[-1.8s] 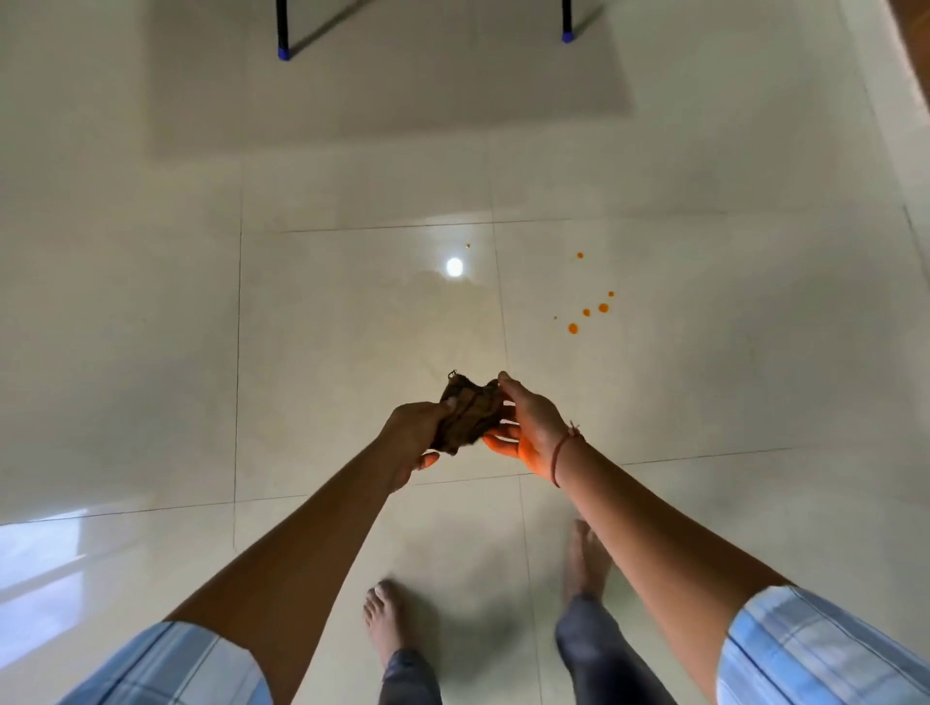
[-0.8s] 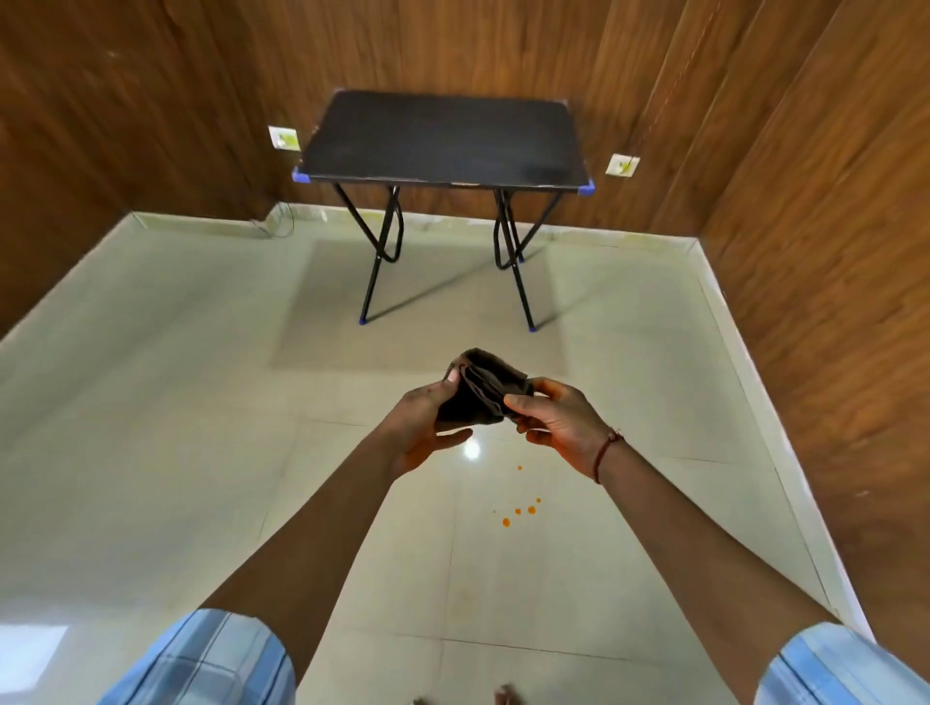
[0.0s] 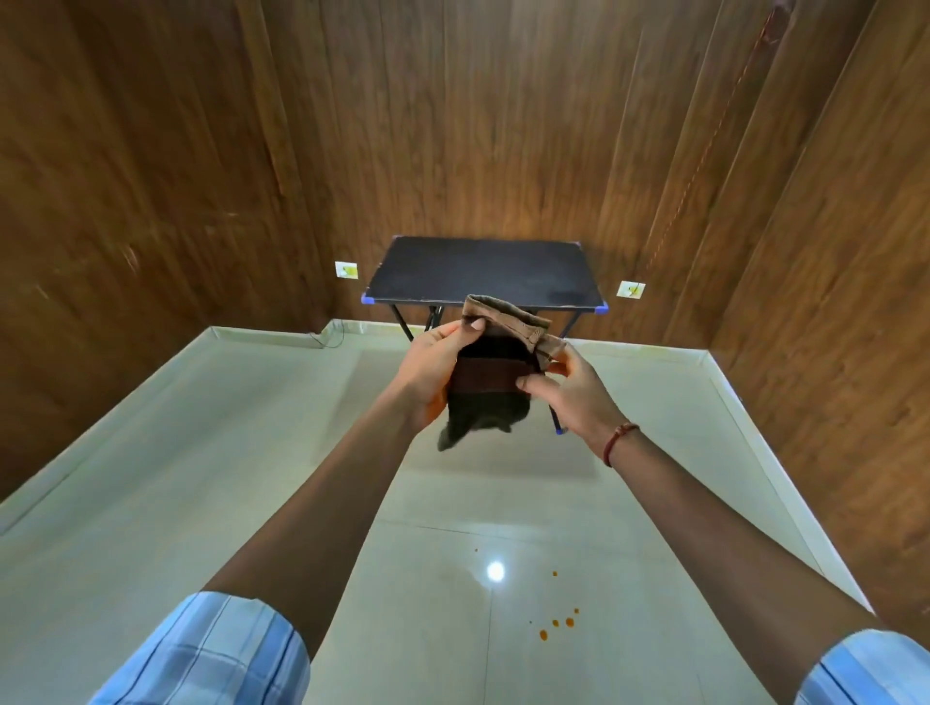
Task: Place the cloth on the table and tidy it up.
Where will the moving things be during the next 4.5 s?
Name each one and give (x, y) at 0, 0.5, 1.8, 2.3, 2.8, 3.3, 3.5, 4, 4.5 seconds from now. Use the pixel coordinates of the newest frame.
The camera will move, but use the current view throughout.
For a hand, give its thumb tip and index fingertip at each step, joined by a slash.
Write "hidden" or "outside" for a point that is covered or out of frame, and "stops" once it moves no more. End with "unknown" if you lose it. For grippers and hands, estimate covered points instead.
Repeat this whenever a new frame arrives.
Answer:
dark brown cloth: (491, 371) (510, 415) (584, 490) (579, 534) (596, 576) (595, 588) (566, 570) (573, 613) (555, 605)
left hand: (481, 320)/(496, 332) (498, 394)/(494, 386) (564, 465)/(558, 463) (548, 573)/(538, 565) (535, 586)/(531, 573) (531, 590)/(525, 572) (528, 588)/(521, 572) (525, 586)/(520, 570) (503, 608)/(489, 594)
right hand: (516, 373)/(525, 348) (524, 379)/(518, 387) (588, 483)/(598, 484) (595, 539)/(581, 532) (576, 583)/(574, 567) (573, 592)/(579, 575) (545, 576)/(550, 557) (553, 630)/(553, 604) (535, 620)/(534, 593)

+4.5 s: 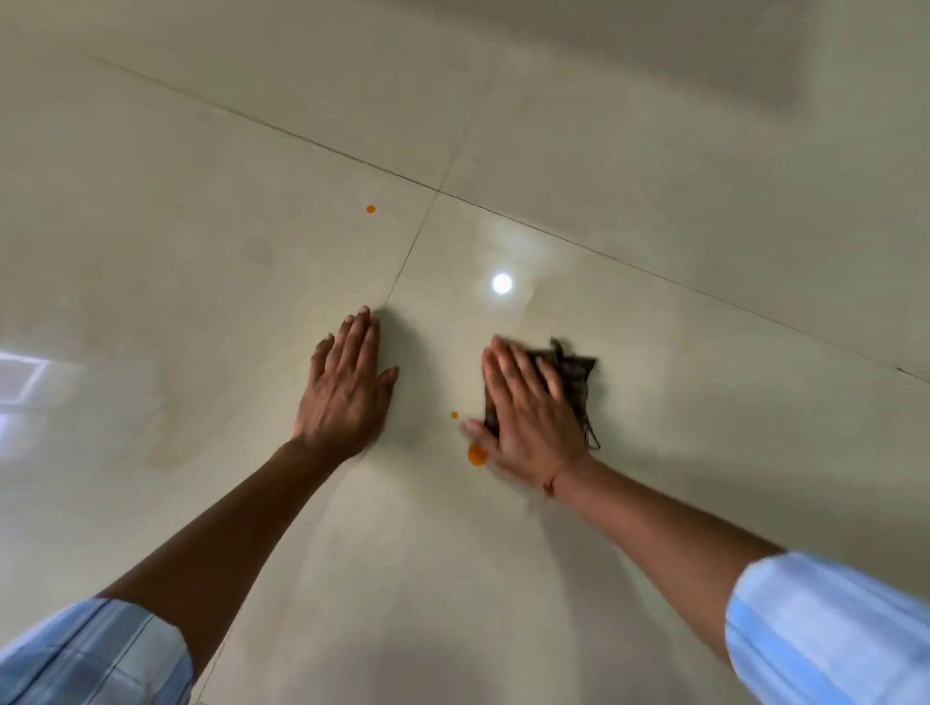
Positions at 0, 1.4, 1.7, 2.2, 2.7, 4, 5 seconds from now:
dark brown cloth: (541, 394) (509, 373) (490, 316) (281, 385) (193, 435) (289, 204) (345, 306)
left hand: (391, 366)/(369, 323) (367, 382)/(353, 338) (314, 395)/(287, 352) (131, 517)/(87, 473) (80, 498)/(47, 459) (206, 309)/(169, 283) (167, 367)/(132, 330)
right hand: (469, 414)/(493, 351) (431, 395)/(459, 337) (414, 338)/(444, 282) (218, 437)/(218, 367) (145, 503)/(124, 439) (232, 236)/(240, 187) (301, 367)/(292, 306)

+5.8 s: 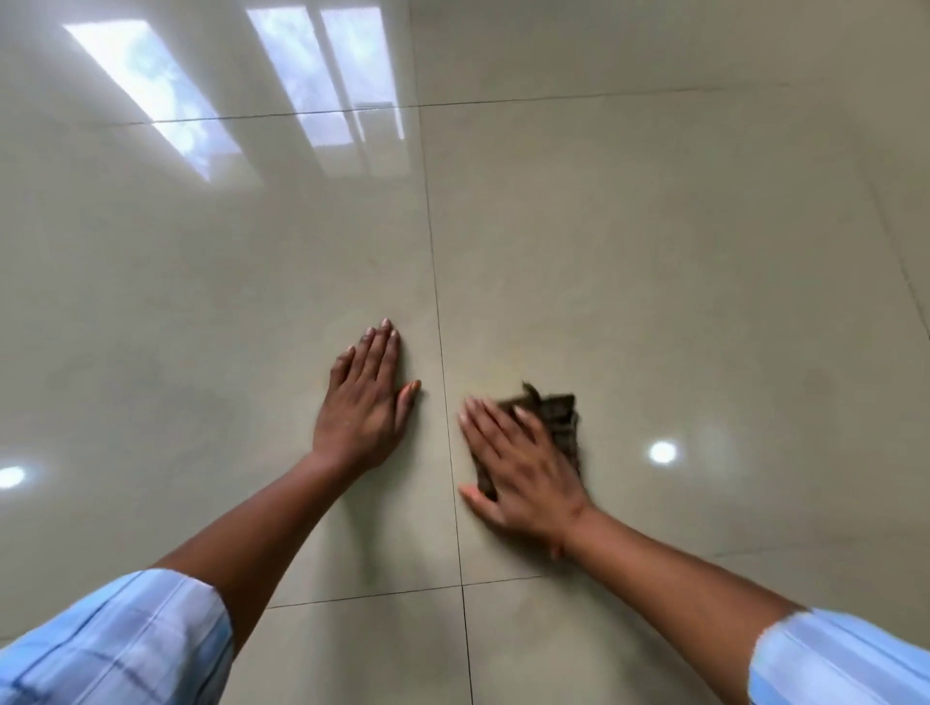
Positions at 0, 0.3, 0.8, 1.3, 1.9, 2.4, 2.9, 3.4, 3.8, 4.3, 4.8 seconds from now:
dark brown cloth: (530, 442) (504, 300) (511, 498) (714, 445) outside outside (889, 563) hidden hidden hidden hidden
left hand: (411, 382)/(389, 334) (408, 380)/(390, 334) (407, 382)/(389, 335) (588, 421)/(594, 363) (796, 456)/(815, 407) (792, 455)/(806, 407) (852, 489)/(836, 439) unknown
right hand: (468, 482)/(472, 413) (433, 319)/(454, 264) (449, 543)/(448, 473) (645, 451)/(657, 394) (902, 525)/outside (917, 427)/outside (911, 549)/(884, 546) unknown

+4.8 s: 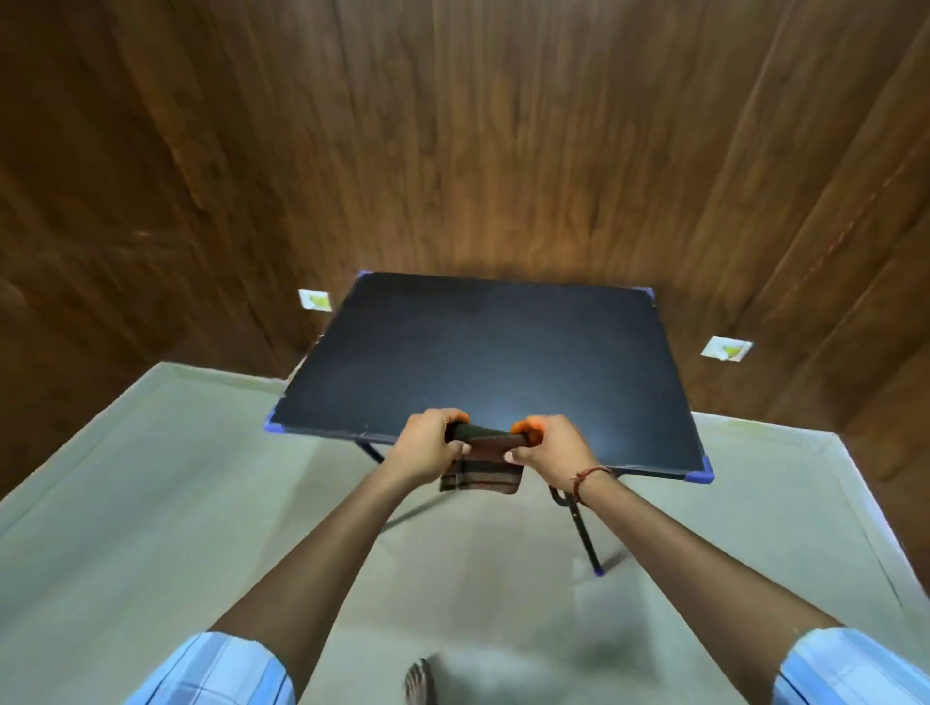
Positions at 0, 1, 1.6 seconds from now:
dark brown cloth: (484, 456) (614, 431) (615, 421)
left hand: (463, 448)/(468, 430) (590, 448)/(594, 441) (600, 438)/(592, 440)
right hand: (506, 460)/(507, 446) (645, 466)/(640, 453) (637, 451)/(635, 449)

